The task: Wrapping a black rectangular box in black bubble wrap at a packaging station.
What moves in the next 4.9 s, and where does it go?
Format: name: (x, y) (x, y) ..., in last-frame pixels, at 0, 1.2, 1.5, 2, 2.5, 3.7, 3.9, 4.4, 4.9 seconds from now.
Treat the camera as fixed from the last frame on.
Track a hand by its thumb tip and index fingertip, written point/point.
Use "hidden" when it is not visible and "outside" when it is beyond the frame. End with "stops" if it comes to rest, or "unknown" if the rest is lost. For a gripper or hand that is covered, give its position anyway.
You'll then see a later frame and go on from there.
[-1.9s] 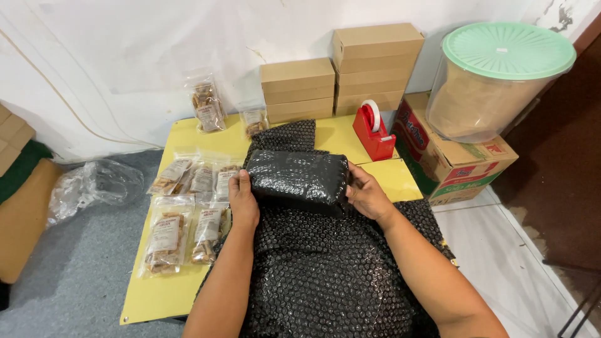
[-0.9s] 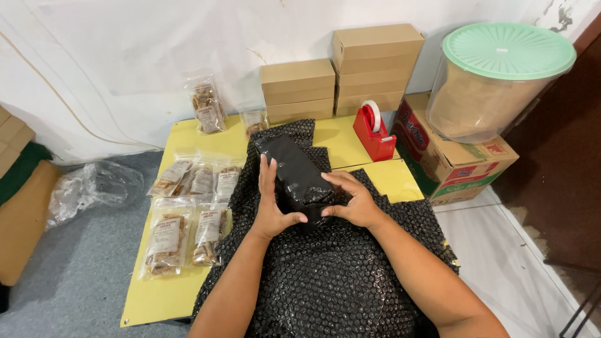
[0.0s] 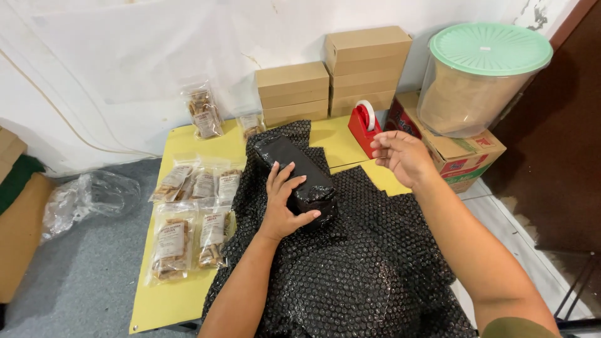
black bubble-wrapped box: (296, 177) (293, 180) (294, 179) (297, 179) (296, 178) (286, 171) stops
strip of clear tape: hidden (382, 134) (383, 138) (388, 143) (391, 156) (317, 193) (316, 192) (323, 191) (322, 196)
left hand: (323, 213)/(306, 179) (322, 216)/(304, 181) (322, 216)/(304, 181) (323, 215)/(305, 180) (321, 214)/(304, 182) (307, 203)/(279, 168) (305, 200)/(281, 170) (304, 195)/(285, 180) (300, 194)/(283, 179)
right hand: (382, 141)/(377, 136) (382, 128)/(388, 131) (388, 138)/(393, 142) (393, 149)/(395, 154) (389, 160)/(393, 160) (311, 200)/(328, 175) (311, 201)/(331, 176) (325, 199)/(333, 177) (327, 201)/(330, 203)

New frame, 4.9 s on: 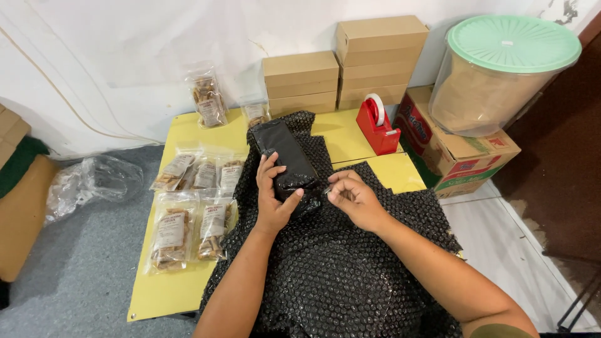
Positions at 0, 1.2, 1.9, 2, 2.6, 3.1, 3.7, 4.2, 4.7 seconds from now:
left hand: (303, 188)/(286, 172) (306, 191)/(289, 172) (309, 195)/(291, 171) (316, 207)/(295, 170) (310, 205)/(294, 175) (310, 204)/(293, 175) (309, 198)/(288, 176) stops
right hand: (330, 196)/(333, 198) (314, 211)/(328, 211) (312, 206)/(328, 209) (313, 206)/(328, 208) (323, 203)/(331, 200) (322, 199)/(329, 194) (329, 193)/(335, 189) (326, 195)/(330, 193) (322, 187)/(324, 185)

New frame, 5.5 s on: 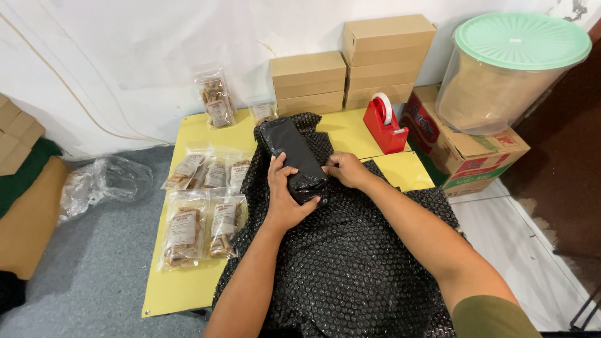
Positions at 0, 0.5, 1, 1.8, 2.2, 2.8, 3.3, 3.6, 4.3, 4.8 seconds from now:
black bubble-wrapped box: (293, 159) (293, 156) (299, 154) (303, 150) (293, 147) (291, 162) (290, 165) (292, 165) (302, 160) (304, 162)
left hand: (319, 197)/(296, 174) (321, 198)/(284, 153) (324, 196)/(290, 155) (325, 202)/(315, 165) (289, 175)/(262, 152) (282, 179)/(239, 157) (297, 177)/(266, 162) (299, 188)/(250, 168) (306, 188)/(269, 164) (319, 193)/(280, 178)
right hand: (321, 171)/(328, 171) (303, 171)/(306, 154) (326, 159)/(323, 140) (326, 170)/(328, 143) (323, 190)/(335, 131) (335, 183)/(321, 143) (315, 187)/(318, 151) (315, 184)/(321, 151) (320, 170)/(327, 150) (314, 183)/(323, 148)

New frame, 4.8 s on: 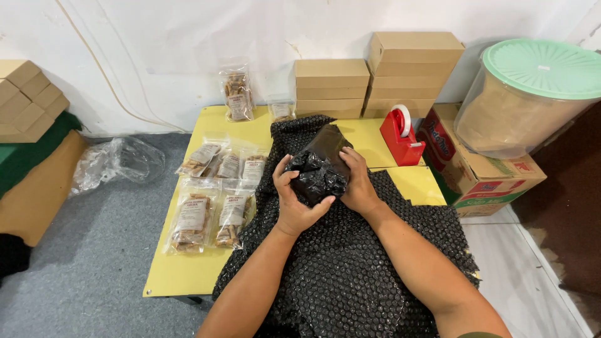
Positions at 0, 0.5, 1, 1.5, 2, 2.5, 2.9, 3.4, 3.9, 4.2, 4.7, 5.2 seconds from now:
black bubble-wrapped box: (322, 164) (321, 162) (319, 160) (325, 159) (330, 157) (332, 154) (337, 157) (336, 155) (333, 148) (337, 152) (335, 169) (331, 162)
left hand: (335, 197)/(298, 178) (317, 193)/(301, 176) (321, 190)/(293, 171) (326, 189)/(298, 167) (335, 196)/(312, 161) (338, 199)/(330, 178) (337, 203)/(337, 182) (337, 206)/(346, 175) (328, 199)/(334, 170) (309, 176)/(291, 160) (300, 168)/(277, 145) (302, 168)/(276, 155)
right hand: (328, 187)/(342, 153) (328, 181)/(344, 152) (336, 195)/(339, 158) (340, 194)/(340, 155) (350, 173)/(342, 155) (354, 159)/(350, 148) (362, 159)/(354, 153) (370, 152)/(365, 142) (337, 186)/(352, 148) (368, 160)/(370, 142) (387, 160)/(375, 157) (378, 158)/(373, 143)

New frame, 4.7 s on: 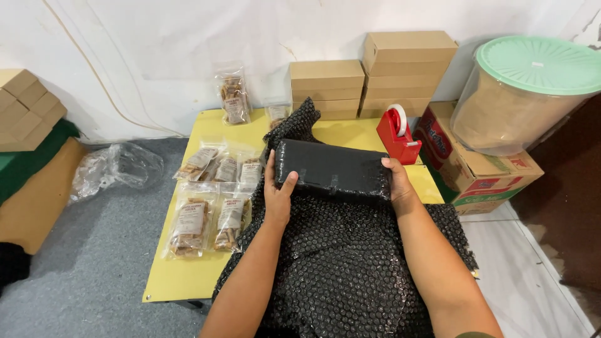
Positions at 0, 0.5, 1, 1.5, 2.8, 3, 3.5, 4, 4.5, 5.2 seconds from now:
left hand: (297, 170)/(274, 148) (300, 170)/(273, 158) (307, 186)/(288, 161) (274, 168)/(276, 154) (295, 169)/(280, 153) (294, 169)/(280, 153) (294, 168)/(280, 153) (273, 170)/(275, 159) (297, 167)/(277, 155) (310, 175)/(280, 153)
right hand: (385, 160)/(373, 157) (376, 158)/(370, 143) (399, 138)/(371, 144) (391, 177)/(369, 141) (363, 165)/(368, 139) (365, 164)/(370, 138) (365, 160)/(368, 140) (388, 146)/(371, 139) (355, 162)/(370, 142) (353, 161)/(367, 145)

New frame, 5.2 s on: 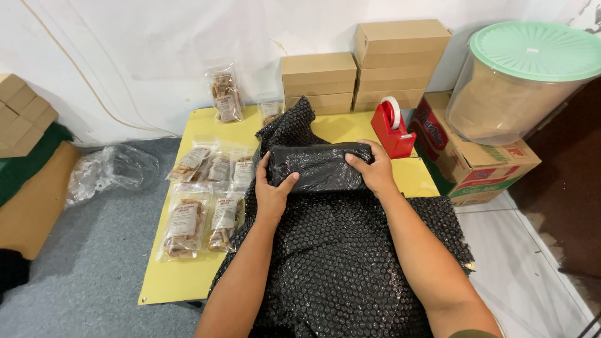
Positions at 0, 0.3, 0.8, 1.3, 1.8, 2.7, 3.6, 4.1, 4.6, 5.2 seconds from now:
black bubble-wrapped box: (319, 168) (316, 165) (327, 146) (334, 142) (326, 154) (328, 152) (348, 126) (338, 141) (327, 148) (323, 146)
left hand: (299, 173)/(269, 151) (286, 168)/(259, 152) (277, 166)/(263, 154) (194, 152)/(205, 149) (246, 151)/(260, 153) (274, 151)/(259, 145) (298, 182)/(303, 172) (278, 145)/(279, 145) (318, 173)/(278, 141) (326, 194)/(322, 193)
right hand: (344, 157)/(358, 141) (349, 161)/(356, 136) (360, 150)/(370, 139) (360, 145)/(374, 141) (353, 147)/(365, 145) (358, 153)/(372, 144) (379, 139)/(393, 139) (366, 145)/(381, 141) (367, 139)/(370, 134) (341, 159)/(358, 133)

